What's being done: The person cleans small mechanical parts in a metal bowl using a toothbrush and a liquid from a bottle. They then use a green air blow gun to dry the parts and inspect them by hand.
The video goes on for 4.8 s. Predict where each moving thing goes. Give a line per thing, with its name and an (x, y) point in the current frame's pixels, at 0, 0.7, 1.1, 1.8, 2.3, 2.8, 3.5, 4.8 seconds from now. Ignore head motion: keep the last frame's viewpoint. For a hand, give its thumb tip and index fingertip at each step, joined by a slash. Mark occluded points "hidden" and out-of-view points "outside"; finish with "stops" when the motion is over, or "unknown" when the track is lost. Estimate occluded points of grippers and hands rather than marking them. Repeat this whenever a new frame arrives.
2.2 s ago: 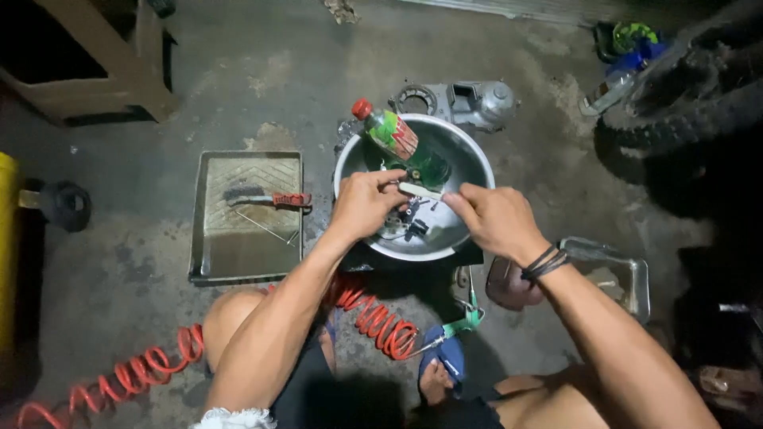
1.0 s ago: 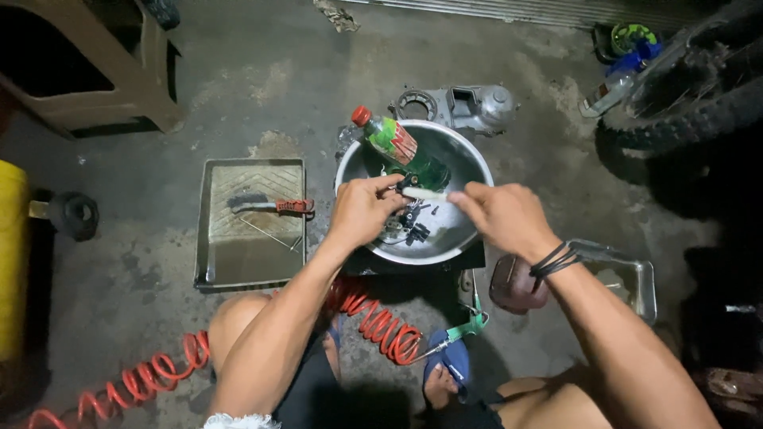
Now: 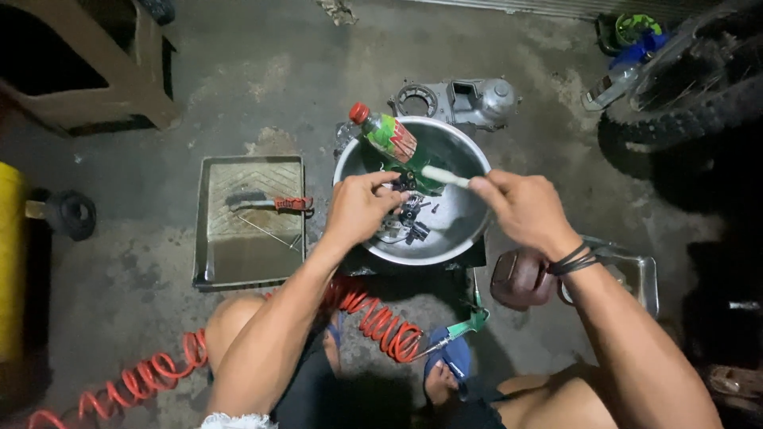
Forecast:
white toothbrush: (461, 182) (449, 188) (443, 189) (445, 191) (438, 193) (451, 186) (441, 186) (420, 231)
small black mechanical part: (403, 182) (403, 181) (398, 185) (404, 181) (396, 183) (401, 181) (427, 202) (425, 199)
left hand: (403, 202)/(403, 181) (404, 203)/(401, 180) (405, 201)/(403, 177) (403, 203)/(402, 179) (397, 199)/(399, 176) (401, 198)/(392, 178) (426, 220)/(420, 196) (424, 217)/(415, 195)
right hand: (476, 185)/(498, 207) (463, 188)/(485, 208) (457, 189)/(479, 209) (459, 188)/(479, 206) (450, 190)/(475, 210) (469, 182)/(490, 209) (434, 219)/(430, 190) (440, 227)/(433, 205)

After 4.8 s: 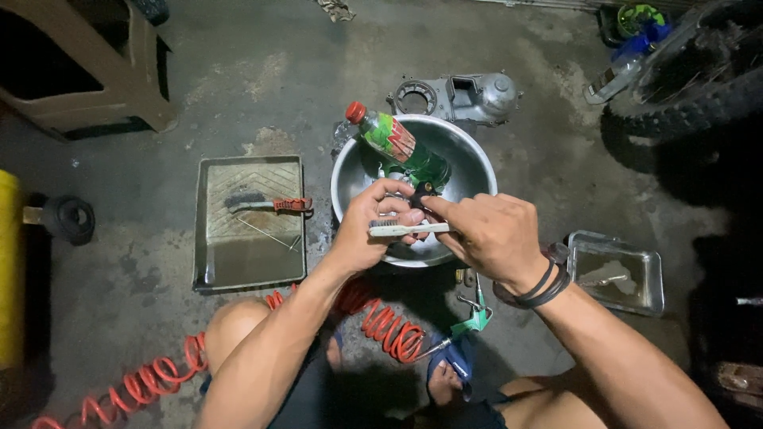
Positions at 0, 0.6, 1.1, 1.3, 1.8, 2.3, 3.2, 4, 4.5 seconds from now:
white toothbrush: (417, 229) (451, 214) (422, 245) (418, 244) (494, 149) (454, 183) (433, 194) (401, 206) (401, 206)
small black mechanical part: (422, 197) (430, 198) (428, 201) (429, 201) (426, 202) (432, 206) (399, 183) (364, 172) (363, 162)
green plastic bottle with red cap: (397, 144) (397, 144) (397, 144) (397, 144) (397, 144) (397, 144) (397, 144) (380, 135) (432, 166)
left hand: (422, 214)/(412, 192) (425, 219)/(418, 193) (422, 222)/(416, 197) (422, 222)/(416, 196) (421, 217)/(417, 195) (422, 222)/(420, 200) (398, 199)/(392, 177) (367, 187)/(357, 172) (362, 177)/(357, 165)
right hand: (438, 225)/(430, 202) (441, 215)/(447, 195) (449, 221)/(435, 209) (448, 223)/(431, 206) (507, 167)/(505, 162) (444, 216)/(443, 191) (458, 204)/(458, 201) (381, 167)/(401, 120) (460, 191)/(461, 141)

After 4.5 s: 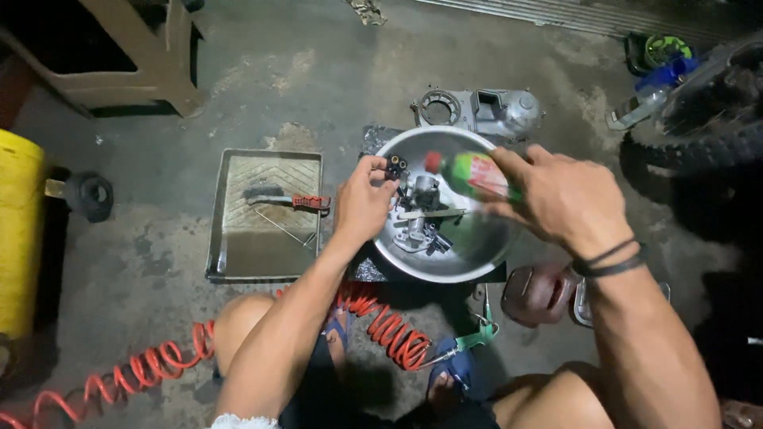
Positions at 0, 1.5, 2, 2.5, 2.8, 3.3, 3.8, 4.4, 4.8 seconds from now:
small black mechanical part: (395, 168) (415, 181) (414, 187) (424, 186) (426, 187) (428, 188) (429, 189) (428, 199) (422, 186)
green plastic bottle with red cap: (483, 179) (503, 217) (504, 213) (506, 213) (505, 219) (511, 215) (510, 217) (519, 236) (520, 229)
left hand: (392, 182)/(388, 170) (405, 195)/(409, 176) (410, 199)/(417, 183) (415, 203)/(416, 188) (418, 203)/(418, 186) (418, 199)/(422, 193) (419, 202)/(425, 191) (426, 185)/(430, 186) (447, 178)/(445, 171)
right hand: (493, 206)/(498, 157) (522, 235)/(508, 193) (530, 229)/(516, 193) (528, 230)/(521, 194) (528, 238)/(519, 198) (535, 231)/(528, 196) (533, 235)/(523, 196) (515, 244)/(511, 211) (511, 246)/(510, 204)

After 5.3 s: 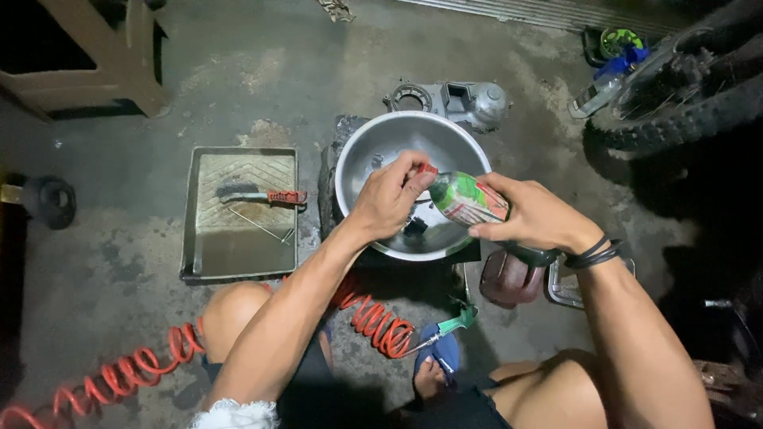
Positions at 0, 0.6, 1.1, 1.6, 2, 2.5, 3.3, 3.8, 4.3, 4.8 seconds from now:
green plastic bottle with red cap: (483, 206) (487, 192) (482, 206) (487, 205) (488, 205) (498, 201) stops
left hand: (433, 176)/(429, 169) (397, 161)/(402, 158) (396, 175)/(403, 154) (397, 173)/(403, 155) (397, 175)/(401, 155) (399, 182)/(409, 170) (396, 189)/(409, 176) stops
right hand: (475, 232)/(474, 192) (478, 215)/(490, 170) (482, 231)/(491, 192) (486, 235)/(498, 189) (487, 236)/(499, 187) (495, 235)/(502, 181) (493, 236)/(505, 188) stops

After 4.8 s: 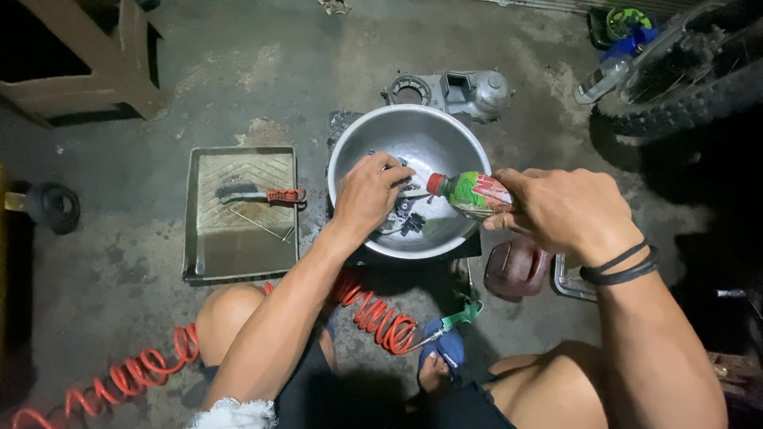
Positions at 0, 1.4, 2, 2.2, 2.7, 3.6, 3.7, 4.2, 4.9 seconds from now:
small black mechanical part: (401, 180) (390, 172) (393, 169) (390, 165) (380, 148) (422, 154) (436, 154) (519, 169) (506, 183)
green plastic bottle with red cap: (490, 197) (545, 126) (545, 101) (522, 90) (482, 92) (494, 90) stops
left hand: (398, 186)/(411, 172) (399, 163)/(406, 154) (402, 168)/(400, 162) (398, 166)/(398, 158) (387, 145)/(386, 139) (430, 146)/(427, 142) (442, 146)/(440, 138) (517, 156)/(521, 153) (518, 170)/(516, 161)
right hand: (488, 229)/(504, 181) (514, 144)/(558, 111) (509, 108)/(552, 90) (487, 100)/(527, 80) (456, 114)/(486, 94) (540, 114)/(576, 83) (560, 147)/(582, 114) (579, 230)/(576, 218) (451, 307)/(449, 307)

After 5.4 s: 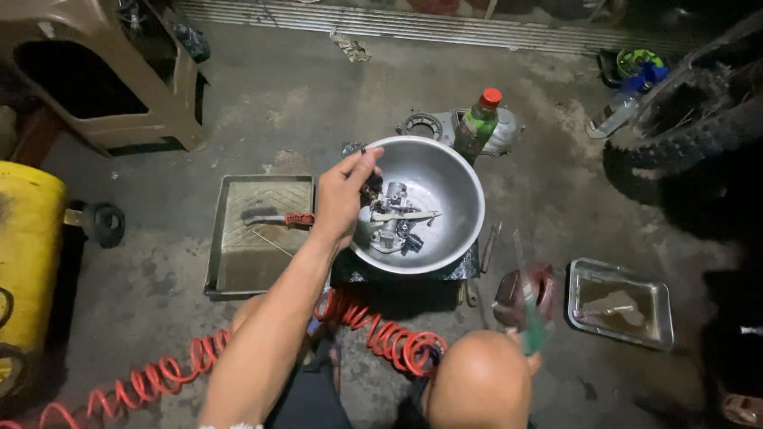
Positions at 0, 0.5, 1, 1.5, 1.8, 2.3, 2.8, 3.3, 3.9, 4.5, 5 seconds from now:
small black mechanical part: (371, 182) (379, 195) (387, 203) (387, 205) (390, 206) (390, 209) (379, 194) (380, 198) (349, 192) (383, 198) (396, 199)
green air blow gun with coiled red hose: (532, 319) (473, 238) (449, 244) (450, 250) (449, 248) (446, 250) (456, 250) (457, 255) (451, 239) stops
left hand: (369, 155)/(378, 154) (386, 187)/(395, 177) (389, 207)/(404, 195) (387, 205)/(399, 196) (392, 206)/(404, 197) (392, 208)/(404, 198) (382, 179)/(390, 176) (379, 179)/(388, 180) (350, 170)/(361, 173) (380, 189)/(389, 181) (389, 205)/(395, 184)
right hand: (530, 334)/(522, 330) (489, 287)/(493, 285) (482, 299)/(480, 295) (481, 303)/(477, 294) (481, 302)/(476, 295) (480, 302)/(478, 294) (491, 304)/(489, 299) (490, 307)/(489, 302) (498, 302)/(497, 297) (499, 312)/(498, 311) (490, 311)/(492, 311)

